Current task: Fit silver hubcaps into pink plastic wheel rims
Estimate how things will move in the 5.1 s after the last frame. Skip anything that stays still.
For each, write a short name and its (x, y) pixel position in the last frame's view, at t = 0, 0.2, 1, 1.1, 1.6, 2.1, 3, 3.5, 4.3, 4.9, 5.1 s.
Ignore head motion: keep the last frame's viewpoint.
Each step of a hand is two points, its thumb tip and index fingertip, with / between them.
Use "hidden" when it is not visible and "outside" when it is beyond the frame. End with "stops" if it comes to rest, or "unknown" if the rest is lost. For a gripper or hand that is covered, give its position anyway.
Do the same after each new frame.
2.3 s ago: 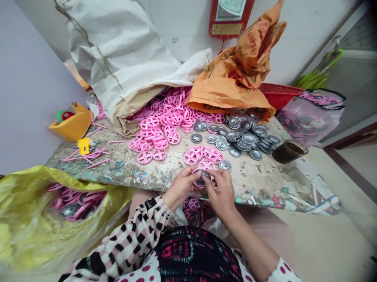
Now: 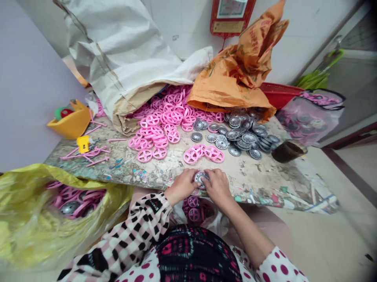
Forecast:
pink wheel rim: (190, 157) (190, 157) (190, 157) (190, 157) (189, 157) (200, 177) (204, 176) (204, 185) hidden hidden hidden
silver hubcap: (234, 150) (234, 150) (234, 150) (234, 150) (232, 155) (234, 170) (203, 176) (204, 186) hidden hidden hidden
pink wheel rim: hidden hidden hidden hidden (196, 152) (196, 152) (196, 152) (196, 152) (196, 152) (198, 156) (210, 170)
silver hubcap: (255, 154) (255, 154) (255, 154) (255, 154) (255, 154) (255, 154) (255, 154) (255, 154) (253, 154) (239, 162) (211, 169)
left hand: (198, 184)/(200, 174) (199, 187)/(200, 180) (188, 167)/(188, 159) (188, 163)/(187, 152) (192, 161)/(188, 153) (201, 186)/(198, 168) (202, 171)/(199, 172) (208, 182)/(201, 181) (189, 161)/(192, 156) (198, 160)/(197, 161) (207, 169)/(204, 168)
right hand: (204, 178)/(204, 171) (205, 183)/(207, 175) (221, 181)/(220, 176) (231, 170)/(228, 168) (227, 160)/(228, 157) (232, 170)/(233, 165) (208, 175)/(212, 176) (206, 182)/(207, 179) (250, 157)/(252, 155) (243, 160)/(244, 156) (218, 168)/(218, 165)

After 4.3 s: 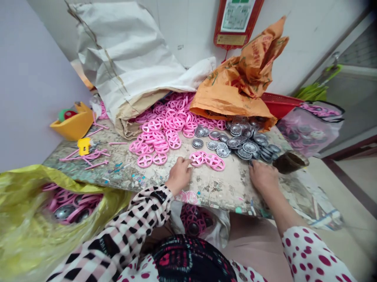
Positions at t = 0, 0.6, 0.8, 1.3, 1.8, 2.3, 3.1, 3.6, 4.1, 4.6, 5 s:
pink wheel rim: (196, 160) (200, 163) (211, 179) (208, 189) hidden hidden hidden hidden hidden hidden hidden
silver hubcap: (254, 163) (241, 171) (212, 178) (208, 190) hidden hidden hidden hidden hidden hidden hidden
pink wheel rim: (211, 160) (211, 160) (211, 160) (211, 160) (211, 160) (211, 160) (208, 169) (205, 183) hidden hidden hidden
silver hubcap: (223, 150) (223, 150) (223, 150) (223, 150) (223, 150) (225, 154) (208, 168) (205, 184) hidden hidden hidden
pink wheel rim: hidden hidden (200, 157) (200, 157) (200, 157) (200, 157) (200, 157) (200, 157) (200, 157) (194, 167) (193, 175)
left hand: (190, 168)/(193, 163) (199, 168)/(198, 169) (208, 177)/(205, 176) (211, 187)/(205, 184) (197, 181)/(199, 179) (197, 180)/(200, 177) (205, 168)/(202, 168) (208, 180)/(203, 179) (193, 175)/(194, 172) (191, 174)/(189, 164) (192, 173)/(189, 173)
right hand: (251, 167)/(253, 164) (245, 169)/(246, 165) (220, 177)/(219, 173) (211, 186)/(212, 182) (225, 166)/(223, 164) (224, 154)/(227, 149) (218, 166)/(218, 166) (207, 180)/(209, 176) (210, 178)/(207, 176) (198, 169)/(199, 171) (199, 144)/(198, 144)

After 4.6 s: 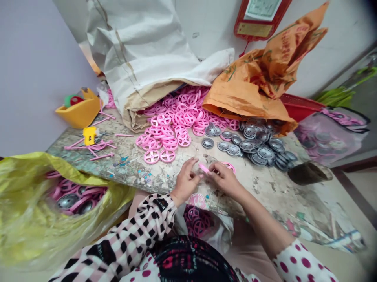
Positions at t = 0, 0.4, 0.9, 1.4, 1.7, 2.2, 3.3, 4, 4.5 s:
pink wheel rim: (204, 169) (203, 178) (203, 174) (204, 177) (208, 185) (205, 228) hidden hidden hidden
silver hubcap: (207, 143) (207, 143) (216, 155) (203, 179) (208, 187) hidden hidden hidden hidden
pink wheel rim: (228, 168) (228, 168) (228, 168) (228, 168) (228, 168) (228, 168) (228, 168) (221, 180) (219, 196)
silver hubcap: (224, 146) (224, 146) (224, 146) (224, 146) (224, 146) (224, 146) (228, 166) (242, 193) (221, 198)
left hand: (200, 175)/(199, 165) (202, 175)/(199, 175) (201, 173)/(200, 171) (204, 176)/(201, 174) (211, 181)/(208, 180) (201, 176)/(202, 176) (202, 181)/(204, 181) (223, 186)/(219, 188) (226, 195)/(217, 190)
right hand: (208, 171)/(209, 173) (210, 144)/(209, 143) (217, 153)/(218, 149) (207, 178)/(208, 170) (211, 183)/(210, 177) (217, 197)/(215, 190) (229, 164)/(229, 160) (246, 193)/(247, 188) (224, 197)/(226, 187)

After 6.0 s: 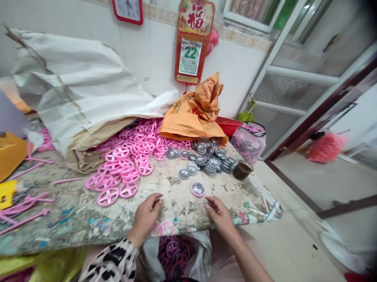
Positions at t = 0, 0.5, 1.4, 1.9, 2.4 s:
right hand: (207, 206)/(205, 199) (195, 195)/(199, 183) (222, 200)/(223, 192) (238, 167)/(251, 166) (237, 165)/(252, 167)

